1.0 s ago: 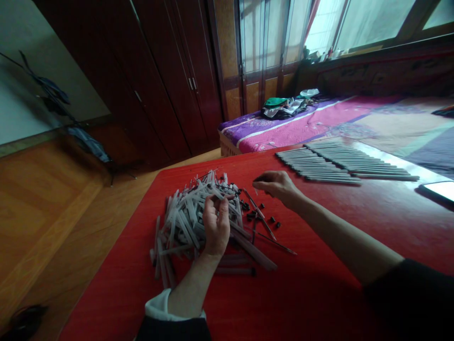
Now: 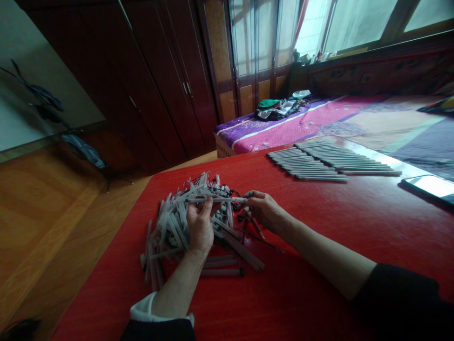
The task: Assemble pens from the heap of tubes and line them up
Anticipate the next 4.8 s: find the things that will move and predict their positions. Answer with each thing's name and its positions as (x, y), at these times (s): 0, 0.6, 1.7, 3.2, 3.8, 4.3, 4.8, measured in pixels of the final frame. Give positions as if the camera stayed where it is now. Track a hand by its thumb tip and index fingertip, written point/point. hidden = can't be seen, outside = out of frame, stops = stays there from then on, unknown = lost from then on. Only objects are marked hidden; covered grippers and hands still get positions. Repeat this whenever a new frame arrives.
translucent pen tube: (219, 200) (218, 200) (216, 201) (318, 188) (321, 182) stops
left hand: (212, 198)/(207, 197) (212, 198)/(206, 196) (215, 199)/(209, 198) (228, 205)/(220, 193) (217, 203)/(218, 191) (217, 208)/(220, 203) (233, 229)/(235, 225)
right hand: (244, 203)/(245, 200) (244, 203)/(244, 201) (241, 204)/(237, 204) (327, 188)/(325, 195) (326, 181)/(322, 184) (241, 234)/(248, 236) (241, 232)/(248, 230)

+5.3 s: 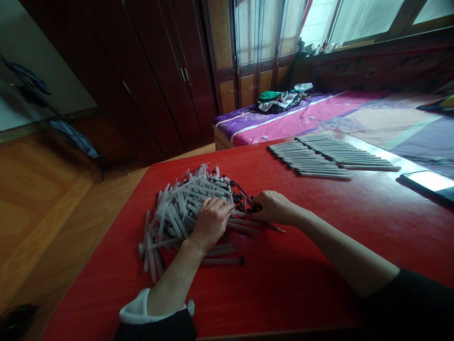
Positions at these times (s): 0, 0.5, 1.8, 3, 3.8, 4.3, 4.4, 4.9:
translucent pen tube: (237, 213) (236, 206) (238, 207) (236, 202) stops
thin ink refill: (270, 225) (252, 194) (250, 191) hidden hidden hidden hidden hidden
left hand: (229, 214)/(235, 210) (229, 208)/(236, 205) (243, 210)/(241, 207) (235, 208)/(237, 202) (239, 210)/(241, 204) (238, 210)/(239, 204) (237, 211)/(239, 204) (233, 210)/(237, 203)
right hand: (254, 213)/(259, 215) (255, 197)/(257, 202) (256, 185)/(257, 183) (256, 183)/(256, 185) (251, 191)/(251, 191) (249, 193)/(250, 193) stops

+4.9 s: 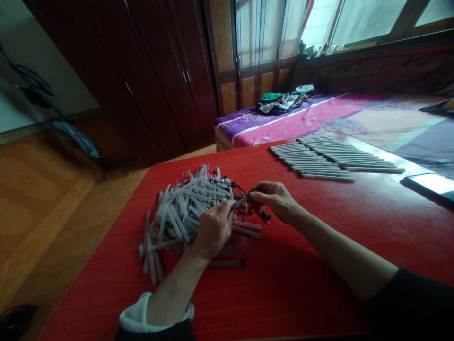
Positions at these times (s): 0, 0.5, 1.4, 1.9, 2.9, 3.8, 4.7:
translucent pen tube: (237, 205) (236, 204) (235, 203) (236, 205) (236, 205) (235, 203) (222, 196)
left hand: (234, 211)/(238, 204) (234, 210)/(240, 202) (232, 210)/(238, 201) (231, 211)/(238, 201) (231, 210)/(237, 202) (230, 210)/(237, 201) (221, 204)/(224, 191)
right hand: (250, 195)/(249, 197) (249, 197)/(245, 196) (249, 193)/(244, 195) (247, 194)/(247, 202) (247, 194)/(248, 202) (246, 195)/(244, 199) (226, 180)/(227, 176)

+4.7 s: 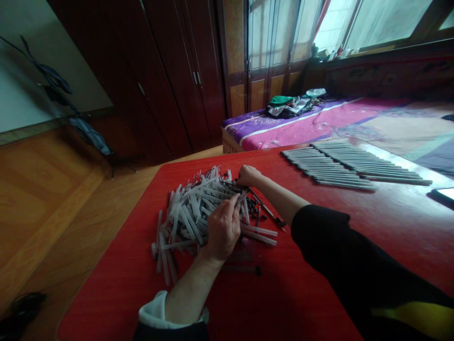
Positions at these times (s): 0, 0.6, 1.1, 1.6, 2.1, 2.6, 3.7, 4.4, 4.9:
translucent pen tube: (239, 200) (219, 198) (229, 198) (235, 200) (236, 202) (236, 201) (345, 193) (352, 190) (352, 190)
small clear pen tip: hidden (263, 190) (260, 200) (263, 200) (262, 201) (262, 200) hidden hidden hidden
left hand: (238, 208)/(241, 195) (226, 201)/(223, 193) (230, 197)/(221, 195) (235, 199)/(230, 196) (238, 201)/(232, 199) (238, 199)/(233, 197) (249, 207)/(244, 195) (227, 191)/(228, 184) (211, 290)/(207, 268)
right hand: (238, 183)/(239, 179) (262, 187)/(264, 189) (267, 198)/(265, 197) (263, 202)/(259, 200) (264, 202)/(260, 202) (261, 200)/(255, 202) (363, 192)/(357, 197) (275, 199)/(274, 201) (262, 207)/(263, 210)

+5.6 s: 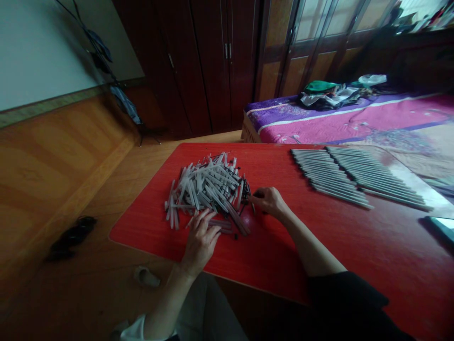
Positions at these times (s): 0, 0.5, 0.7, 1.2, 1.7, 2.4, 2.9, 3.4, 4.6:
translucent pen tube: hidden hidden hidden (220, 220) (223, 218) (243, 200) (242, 197) stops
left hand: (218, 231)/(223, 229) (222, 233)/(228, 229) (220, 231)/(225, 227) (217, 230)/(226, 224) (220, 229)/(226, 225) (243, 201)/(248, 195) (243, 199)/(247, 193) (242, 199)/(247, 193) (241, 197)/(243, 191)
right hand: (251, 196)/(253, 200) (266, 211)/(263, 211) (253, 205)/(257, 205) (245, 205)/(250, 206) (253, 197)/(255, 203) (264, 185)/(265, 188) (262, 183)/(263, 187) (261, 182)/(262, 186) (258, 185)/(257, 187)

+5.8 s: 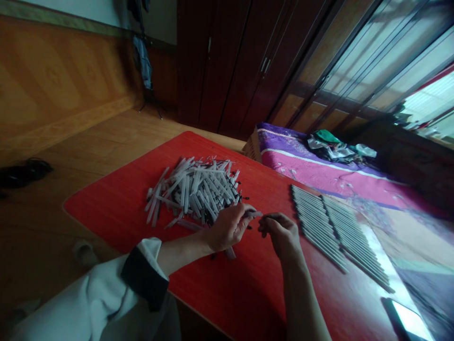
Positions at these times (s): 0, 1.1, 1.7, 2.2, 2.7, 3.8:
small black end plug: (263, 218) (259, 214) (254, 215) stops
right hand: (266, 220)/(265, 220) (262, 219)/(260, 213) (257, 219)/(252, 216) (255, 216)/(254, 218) (257, 216)/(257, 211) (257, 216)/(257, 210)

